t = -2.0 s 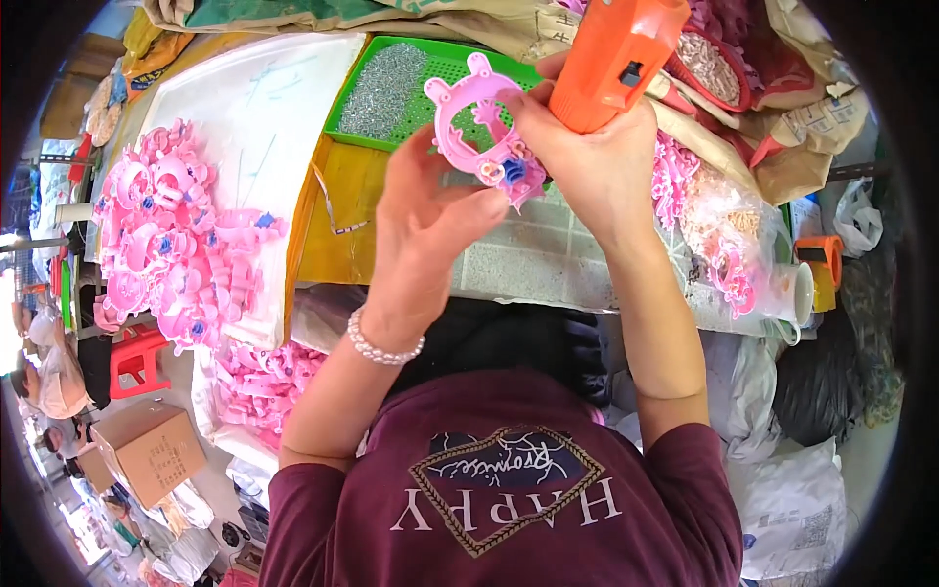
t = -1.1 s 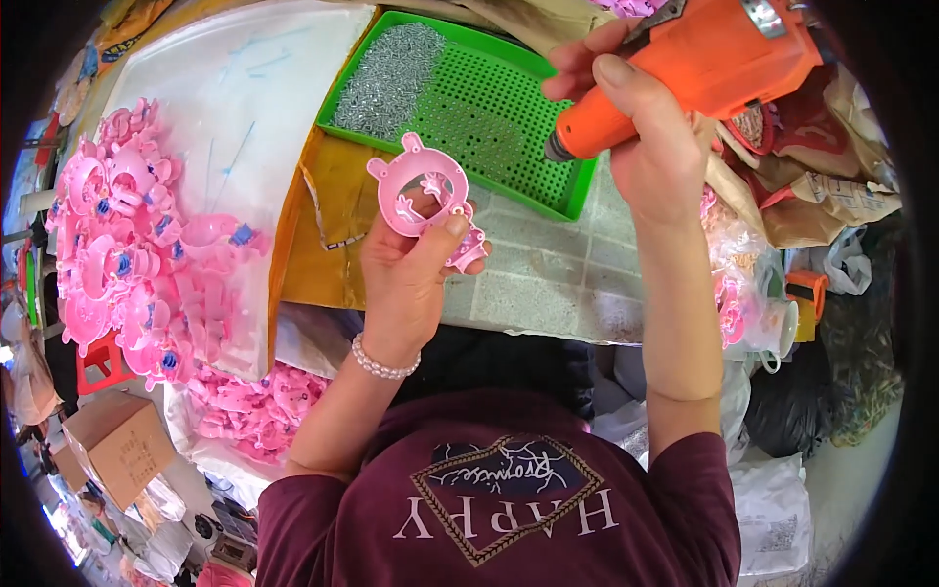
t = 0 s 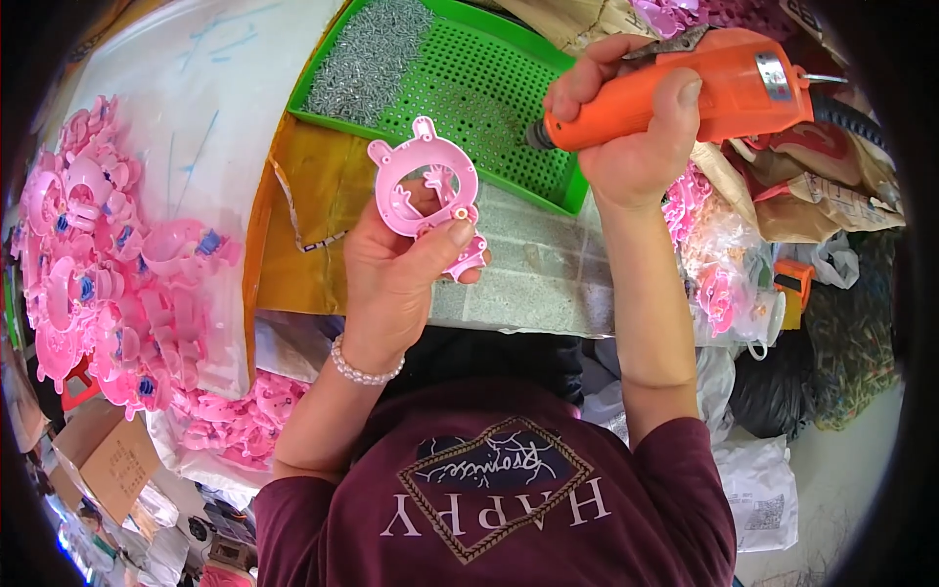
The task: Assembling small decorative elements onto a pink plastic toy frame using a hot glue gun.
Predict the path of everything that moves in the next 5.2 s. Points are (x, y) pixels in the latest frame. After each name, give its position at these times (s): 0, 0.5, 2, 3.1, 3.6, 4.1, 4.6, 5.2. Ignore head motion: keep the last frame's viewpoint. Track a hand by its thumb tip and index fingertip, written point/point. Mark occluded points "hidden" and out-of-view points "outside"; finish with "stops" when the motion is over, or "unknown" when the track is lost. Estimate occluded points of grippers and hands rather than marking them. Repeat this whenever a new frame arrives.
orange electric screwdriver: (682, 95) (701, 107) (672, 257) (700, 129) (685, 122) (693, 129) (724, 300) (660, 301)
pink plastic toy frame: (430, 197) (435, 193) (435, 191) (430, 193) (440, 194) (448, 194) (455, 193) (455, 190)
left hand: (464, 225)/(452, 183) (468, 219)/(451, 184) (476, 225)/(455, 183) (474, 225)/(453, 178) (479, 231)/(459, 183) (479, 232)/(461, 190) (488, 230)/(468, 195) (484, 228)/(472, 185)
right hand: (703, 86)/(597, 51) (729, 96)/(613, 45) (776, 413)/(625, 173) (707, 119)/(614, 63) (686, 108)/(596, 63) (708, 115)/(610, 60) (823, 400)/(760, 207) (750, 404)/(591, 207)

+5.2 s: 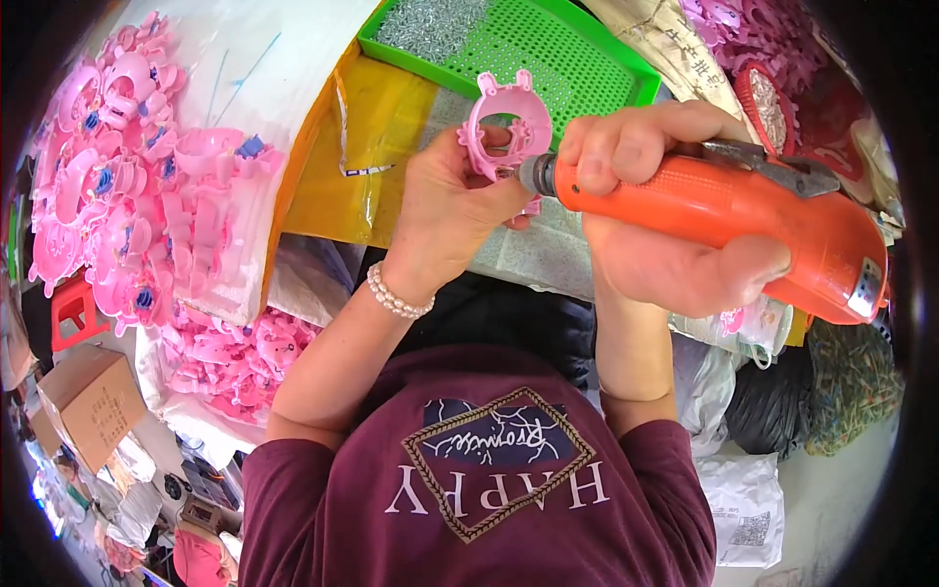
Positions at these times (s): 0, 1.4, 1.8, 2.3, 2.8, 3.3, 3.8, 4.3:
orange electric screwdriver: (719, 217) (738, 176) (741, 172) (751, 159) (761, 119) (757, 113) (756, 72) (721, 64)
pink plastic toy frame: hidden hidden (109, 245) (156, 250) (581, 153) (590, 112) (494, 146) (503, 149)
left hand: (532, 178)/(524, 139) (167, 368)/(144, 346) (120, 281)/(113, 263) (131, 327)/(127, 298) (500, 209)/(548, 185) (609, 188)/(542, 73) (510, 170)/(496, 124) (540, 186)/(510, 132)
right hand: (793, 331)/(664, 129) (785, 210)/(717, 107) (774, 188)/(702, 97) (700, 134)/(697, 81) (611, 125)/(648, 95) (630, 99)/(668, 86) (771, 66)/(681, 18) (743, 60)/(650, 21)

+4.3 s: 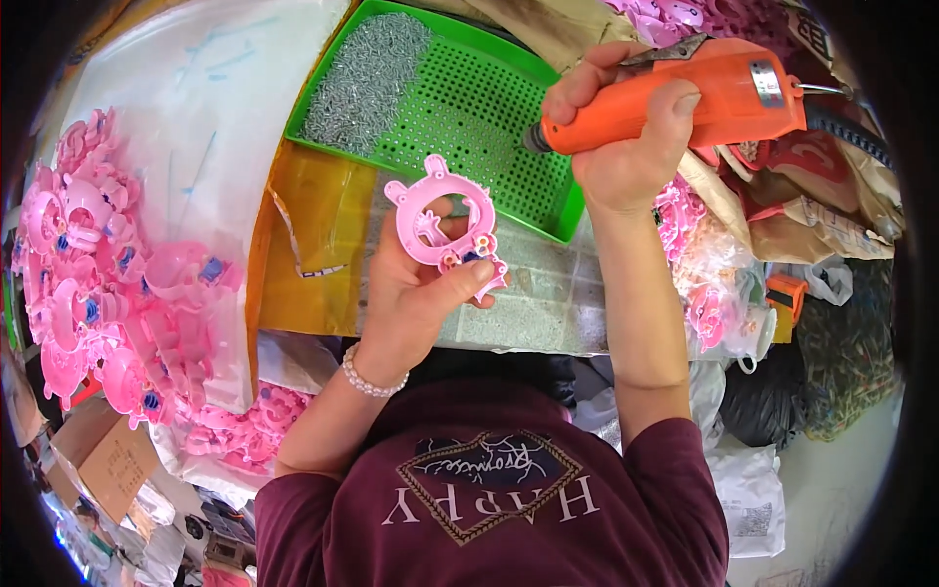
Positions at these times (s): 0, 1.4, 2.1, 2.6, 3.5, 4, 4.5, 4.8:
orange electric screwdriver: (678, 103) (694, 351) (712, 339) (680, 184) (671, 187) (721, 239) (666, 370) (660, 349)
left hand: (487, 263)/(455, 204) (498, 272)/(463, 214) (490, 271)/(457, 213) (475, 266)/(438, 201) (464, 259)/(436, 194) (479, 260)/(441, 200) stops
right hand: (705, 100)/(594, 56) (732, 482)/(682, 314) (761, 446)/(705, 272) (699, 187)/(597, 103) (683, 193)/(593, 106) (789, 296)/(685, 148) (761, 468)/(676, 315) (743, 454)/(625, 296)

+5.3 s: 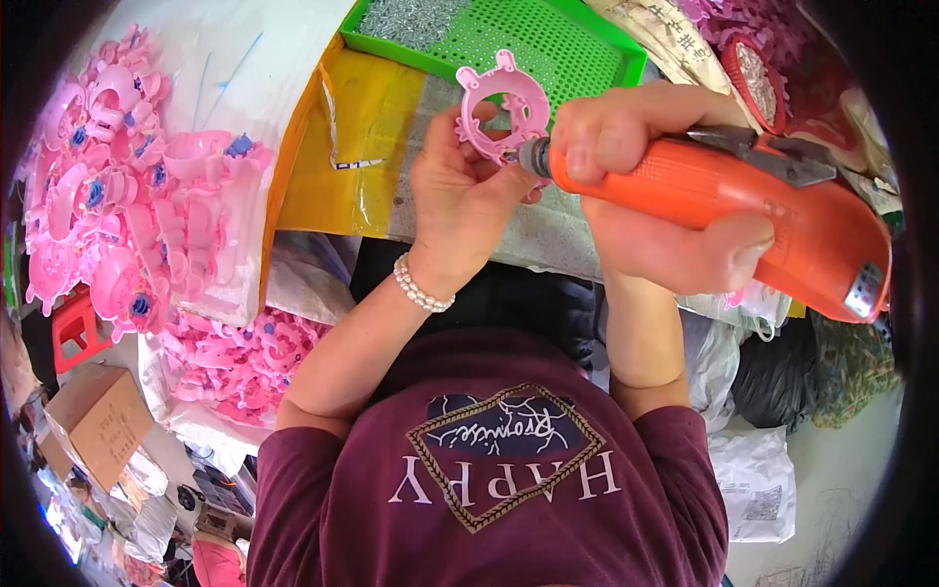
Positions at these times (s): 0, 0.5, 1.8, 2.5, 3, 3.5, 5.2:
orange electric screwdriver: (722, 198) (804, 182) (723, 86) (707, 80) (727, 85) (759, 94) (733, 42)
pink plastic toy frame: (125, 292) (125, 292) (125, 292) (125, 292) (116, 285) (427, 111) (487, 127)
left hand: (534, 157)/(504, 110) (542, 171)/(508, 109) (95, 295)/(102, 300) (101, 259)/(103, 275) (85, 276)/(90, 289) (356, 27)/(322, 57) (521, 146)/(502, 102)
right hand: (808, 329)/(701, 129) (860, 244)/(782, 96) (731, 71)/(682, 30) (703, 63)/(670, 33) unknown

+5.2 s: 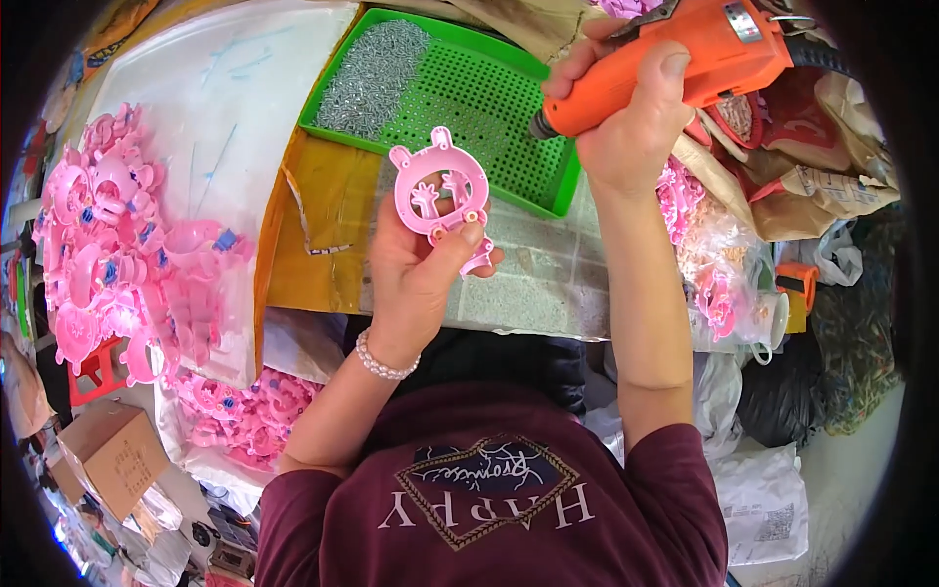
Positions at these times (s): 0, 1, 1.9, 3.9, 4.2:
orange electric screwdriver: (672, 66) (642, 71) (647, 227) (683, 216) (650, 101)
pink plastic toy frame: (445, 200) (452, 201) (450, 193) (438, 194) (426, 196)
left hand: (470, 220)/(453, 175) (485, 226)/(449, 190) (485, 229)/(450, 180) (480, 228)/(438, 177) (470, 223)/(429, 177)
right hand: (679, 46)/(595, 30) (701, 113)/(608, 49) (789, 417)/(621, 145) (800, 334)/(660, 108) (665, 80)/(573, 45)

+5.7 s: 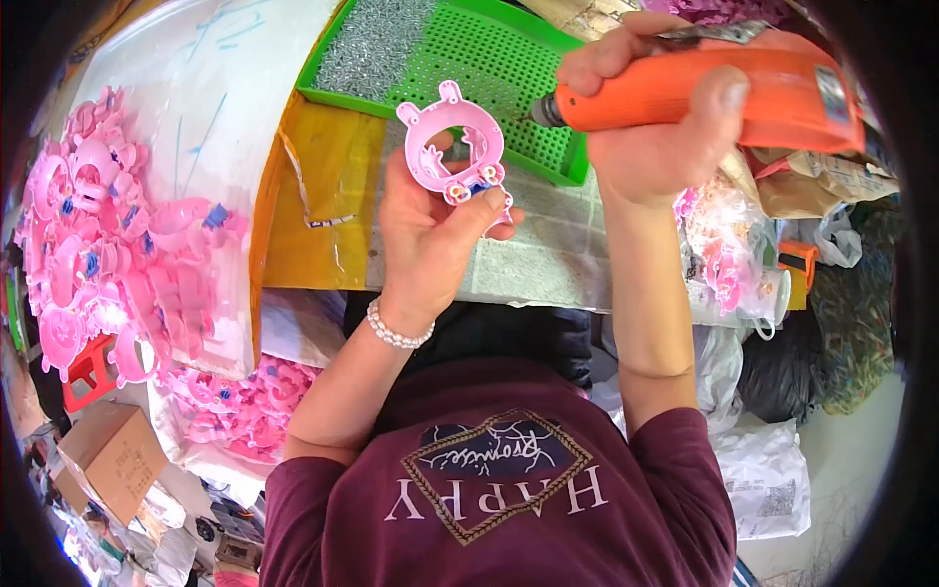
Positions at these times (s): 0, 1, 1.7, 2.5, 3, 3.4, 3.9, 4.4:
orange electric screwdriver: (712, 94) (690, 203) (706, 263) (737, 223) (728, 208) (728, 213) (739, 153) (713, 122)
pink plastic toy frame: (458, 157) (471, 150) (471, 151) (469, 156) (468, 155) (460, 154) (333, 238) (133, 453)
left hand: (500, 191)/(462, 139) (506, 196)/(467, 143) (505, 179)/(464, 135) (507, 190)/(469, 144) (510, 190)/(470, 145) (506, 191)/(468, 147) (389, 289)/(287, 219) (156, 452)/(112, 468)
right hand: (764, 122)/(671, 31) (806, 315)/(597, 60) (726, 357)/(558, 145) (793, 284)/(682, 99) (776, 267)/(651, 93) (757, 276)/(644, 93) (773, 177)/(687, 73) (714, 117)/(671, 64)

